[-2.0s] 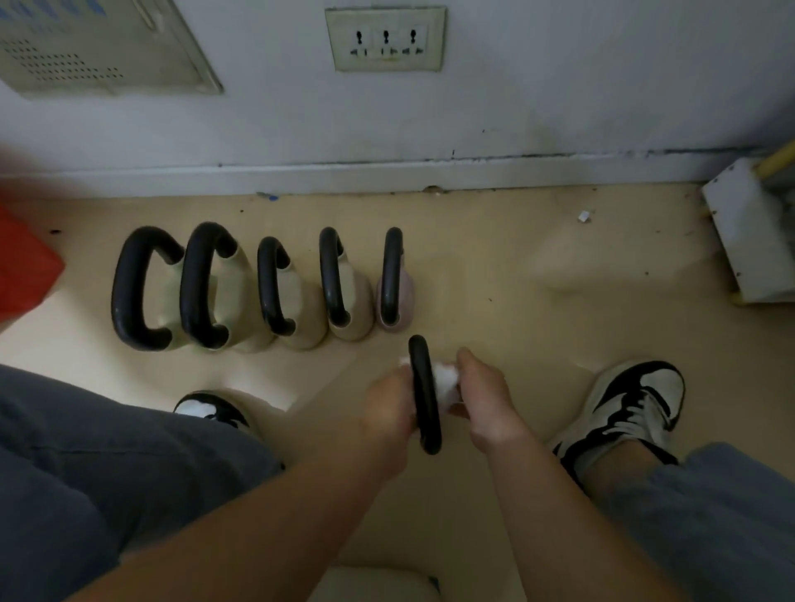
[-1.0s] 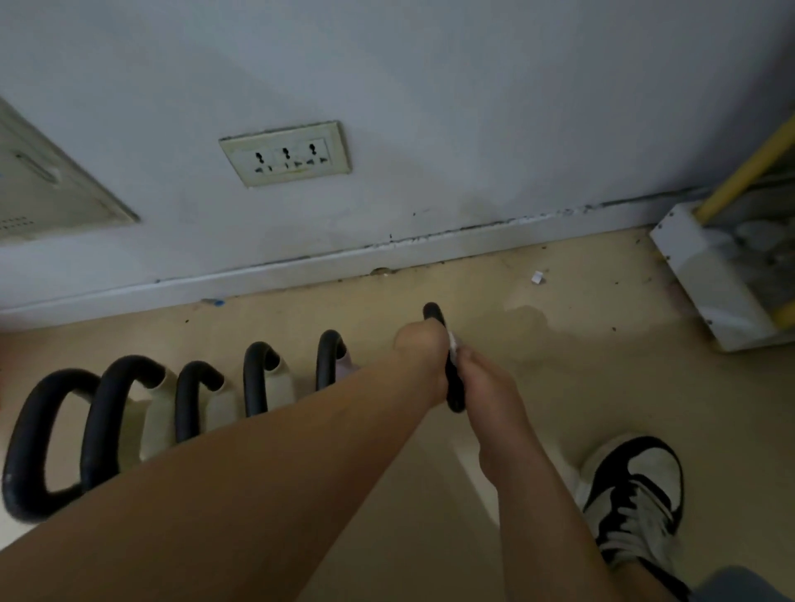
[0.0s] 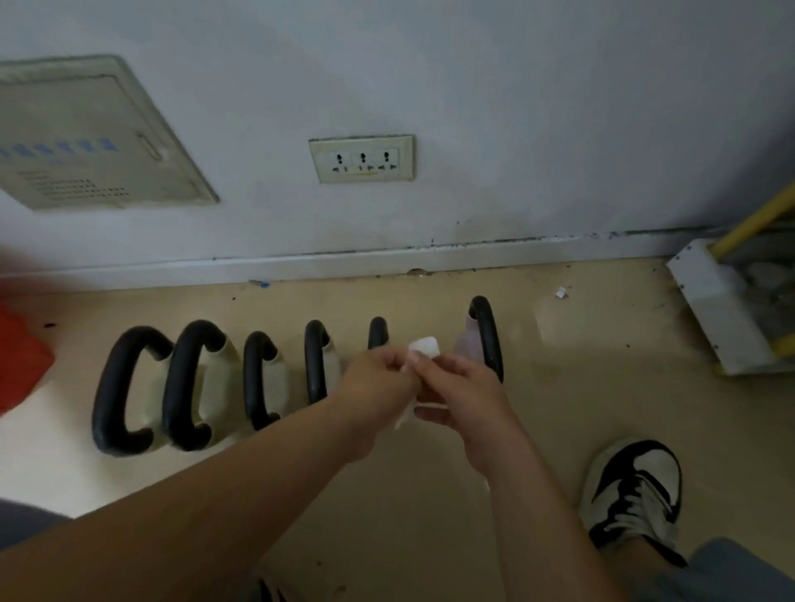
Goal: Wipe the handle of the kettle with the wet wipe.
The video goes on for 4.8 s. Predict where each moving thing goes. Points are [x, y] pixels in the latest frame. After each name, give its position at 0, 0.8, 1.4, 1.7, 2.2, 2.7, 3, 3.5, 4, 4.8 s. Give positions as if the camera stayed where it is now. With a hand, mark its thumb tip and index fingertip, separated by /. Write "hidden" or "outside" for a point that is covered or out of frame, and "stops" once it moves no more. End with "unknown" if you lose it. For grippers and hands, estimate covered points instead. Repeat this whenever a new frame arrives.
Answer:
white wet wipe: [420, 356] [341, 383] [292, 377] [324, 384] [308, 459] [342, 467] [362, 460] [301, 431] [378, 410] [403, 447]
pink kettlebell with black handle: [378, 334] [378, 334] [363, 369] [371, 362] [382, 491] [385, 546] [385, 546] [381, 516] [395, 508] [390, 486]
left hand: [430, 368]/[436, 364] [349, 382]/[360, 377] [308, 366]/[303, 361] [305, 353]/[308, 355] [337, 442]/[335, 441] [346, 425]/[365, 426] [350, 421]/[364, 423] [316, 434]/[310, 430] [389, 420]/[400, 422] [408, 428]/[398, 437]
right hand: [410, 358]/[408, 363] [353, 375]/[346, 374] [358, 346]/[365, 364] [355, 347]/[356, 373] [377, 462]/[381, 499] [356, 436]/[363, 465] [392, 442]/[378, 462] [390, 509]/[394, 500] [383, 517]/[382, 482] [380, 505]/[386, 495]

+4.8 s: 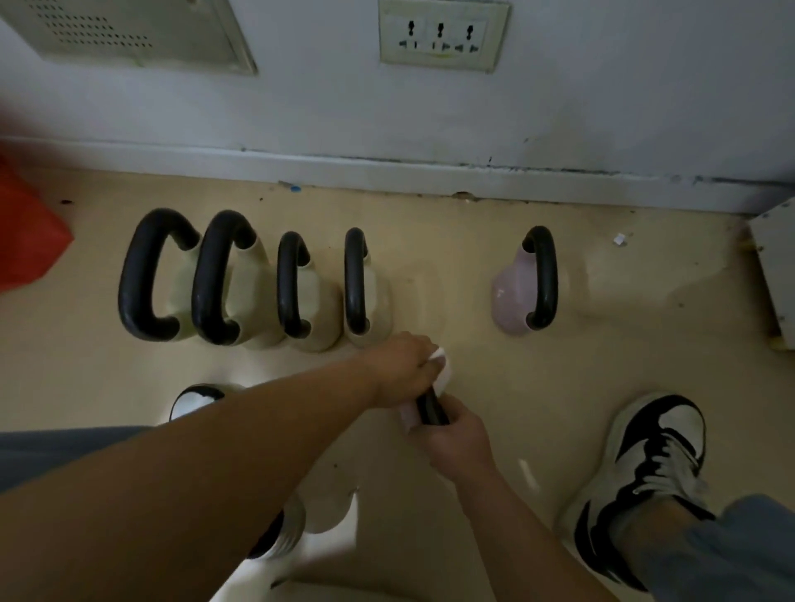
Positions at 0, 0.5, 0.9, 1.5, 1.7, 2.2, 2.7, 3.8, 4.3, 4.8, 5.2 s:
white wet wipe: [439, 370] [445, 378] [454, 380] [409, 360] [434, 348] [456, 412] [446, 419] [426, 348] [448, 378] [432, 338] [426, 357]
pink kettlebell with black handle: [429, 405] [443, 413] [438, 393] [431, 366] [432, 422] [437, 417] [424, 416] [433, 439] [428, 427] [423, 412] [428, 431]
left hand: [448, 352]/[434, 360] [452, 382]/[437, 399] [459, 381]/[437, 396] [423, 358]/[420, 355] [440, 345]/[438, 344] [439, 378]/[446, 394] [422, 392]/[441, 411] [443, 364]/[429, 339] [442, 386]/[434, 380] [448, 346]/[431, 353] [439, 411]/[443, 407]
right hand: [408, 422]/[416, 413] [416, 416]/[412, 405] [416, 419]/[416, 407] [400, 398]/[405, 391] [413, 419]/[413, 406] [444, 416]/[433, 413] [441, 423]/[432, 418] [437, 414]/[424, 413] [428, 410]/[418, 402] [425, 410]/[417, 395] [431, 410]/[418, 409]

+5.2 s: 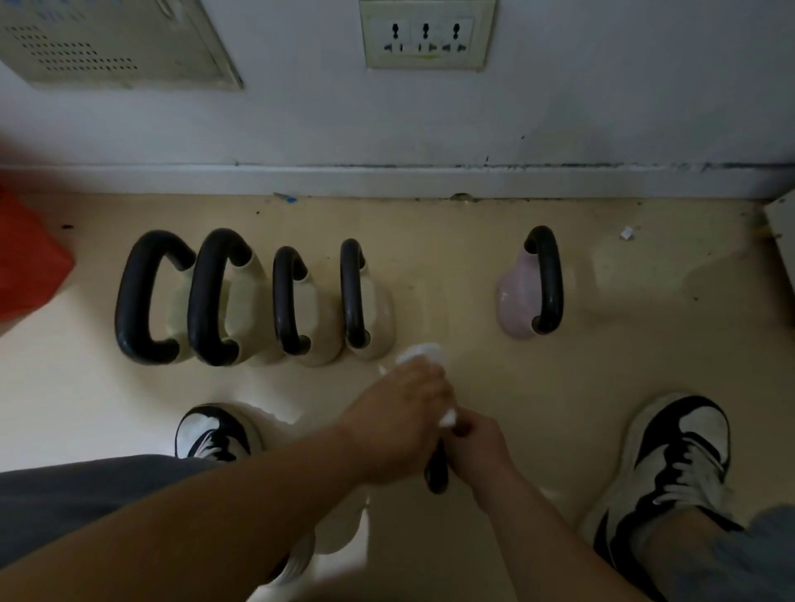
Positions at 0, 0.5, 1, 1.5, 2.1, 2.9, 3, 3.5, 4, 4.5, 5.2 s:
white wet wipe: [429, 370] [440, 423] [447, 424] [410, 421] [450, 469] [443, 441] [432, 422] [421, 376] [406, 413] [402, 431] [408, 436]
pink kettlebell with black handle: [435, 447] [424, 412] [424, 416] [426, 421] [404, 396] [421, 428] [413, 406] [407, 398] [410, 398] [423, 410] [424, 421]
left hand: [444, 426]/[449, 421] [412, 423]/[416, 406] [411, 419]/[426, 409] [414, 413]/[434, 418] [443, 427]/[446, 425] [392, 479]/[432, 418] [408, 484]/[424, 430] [382, 489]/[419, 436] [401, 492]/[415, 439] [392, 495]/[412, 447] [383, 493]/[408, 439]
right hand: [438, 422]/[424, 422] [433, 428]/[429, 432] [450, 432]/[436, 439] [438, 429]/[427, 436] [492, 375]/[467, 439] [450, 404]/[424, 416] [433, 412]/[416, 413] [421, 369]/[414, 384] [421, 410]/[428, 392] [426, 441]/[429, 409] [445, 378]/[424, 394]

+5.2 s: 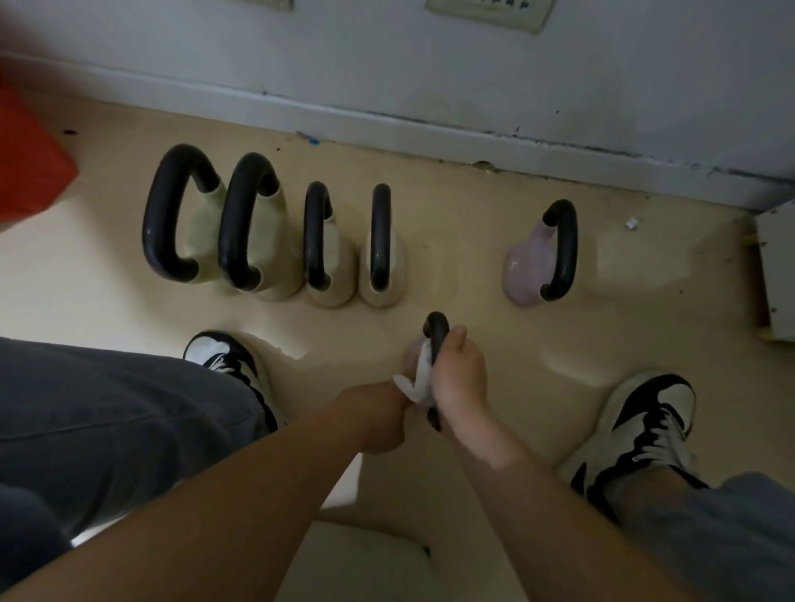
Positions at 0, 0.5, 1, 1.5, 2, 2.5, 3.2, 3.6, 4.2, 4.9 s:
white wet wipe: [417, 376] [447, 446] [451, 402] [423, 381] [424, 375] [470, 340] [422, 422] [406, 355] [444, 404] [463, 381]
pink kettlebell with black handle: [431, 366] [433, 373] [442, 336] [439, 374] [435, 358] [441, 400] [435, 373] stops
left hand: [388, 424]/[413, 382] [402, 395]/[422, 371] [461, 354]/[457, 365] [437, 369]/[451, 360] [435, 355]/[447, 353] [474, 339]/[452, 334] [432, 502]/[394, 497] [426, 350]/[436, 374] [421, 338]/[450, 369] [442, 323]/[460, 345]
right hand: [459, 327]/[435, 341] [474, 425]/[459, 452] [450, 347]/[439, 353] [462, 363]/[434, 380] [470, 367]/[434, 380] [476, 364]/[444, 366] [494, 368]/[469, 380] [462, 347]/[448, 372] [484, 342]/[448, 377] [484, 352]/[457, 378]

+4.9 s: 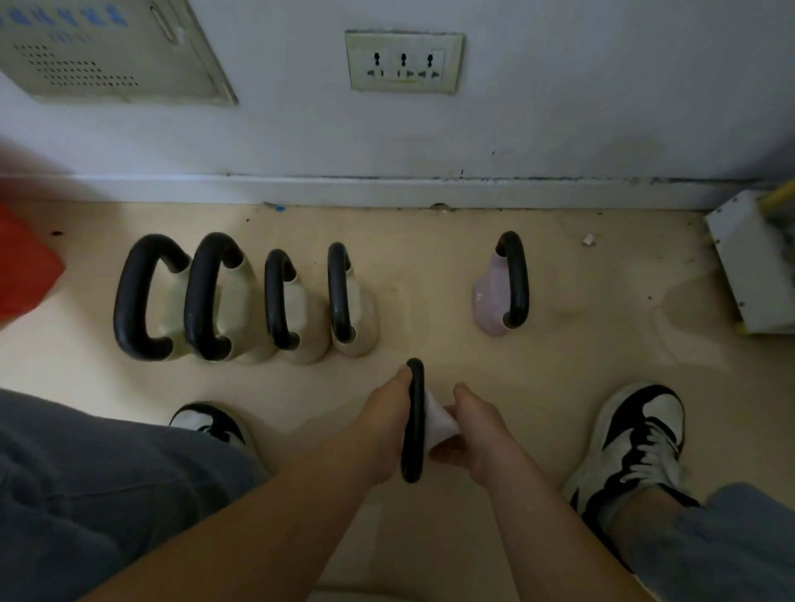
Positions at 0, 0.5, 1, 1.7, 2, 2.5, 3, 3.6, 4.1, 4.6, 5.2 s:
white wet wipe: [437, 422] [468, 331] [490, 277] [401, 309] [324, 342] [309, 320] [292, 370] [387, 377] [417, 367] [409, 363] [399, 396]
pink kettlebell with black handle: [415, 421] [446, 337] [467, 290] [458, 290] stops
cream kettlebell with black handle: [349, 300] [349, 300] [349, 300] [349, 300] [349, 300] [365, 308] [387, 415] [390, 442] [388, 447] stops
left hand: [407, 367]/[429, 386] [458, 297]/[469, 307] [469, 254]/[479, 258] [403, 275]/[412, 290] [297, 318]/[306, 328] [273, 299]/[276, 301] [310, 356]/[305, 344] [389, 376]/[391, 364] [411, 368]/[407, 376] [404, 372]/[402, 381] [404, 426]/[400, 392]
right hand: [455, 389]/[434, 419] [473, 319]/[458, 334] [485, 288]/[485, 274] [445, 274]/[433, 268] [356, 306]/[346, 318] [340, 261]/[346, 312] [368, 363]/[371, 428] [391, 419]/[398, 403] [400, 431]/[393, 428] stops

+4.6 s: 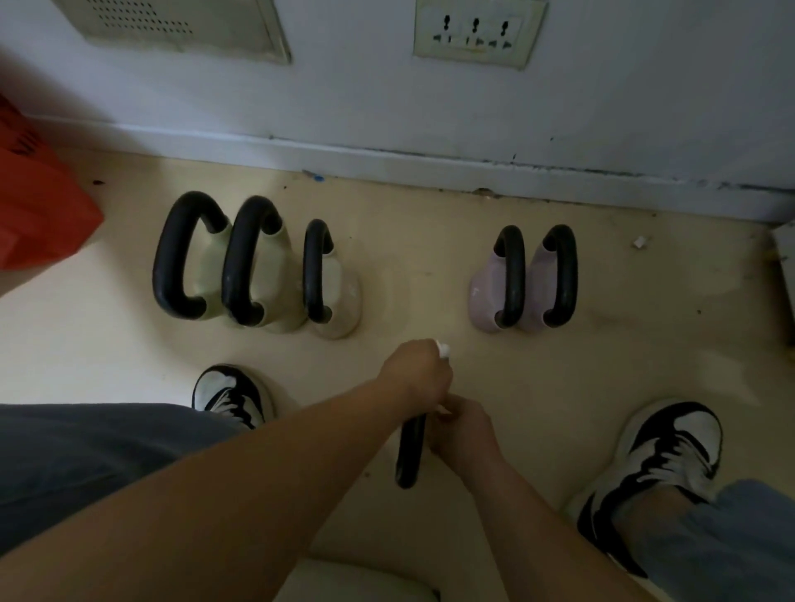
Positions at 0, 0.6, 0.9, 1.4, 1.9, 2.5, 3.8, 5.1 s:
white wet wipe: [442, 350] [432, 382] [436, 348] [438, 348] [450, 369] [415, 449] [440, 419] [397, 441]
cream kettlebell with black handle: [411, 434] [411, 433] [412, 432] [412, 437] [409, 432] [406, 420] [409, 456] [415, 411]
left hand: [437, 359]/[433, 367] [436, 414]/[433, 378] [436, 350]/[436, 366] [436, 354]/[433, 357] [444, 376]/[433, 377] [417, 446]/[404, 444] [431, 431]/[424, 402] [402, 423]/[417, 432]

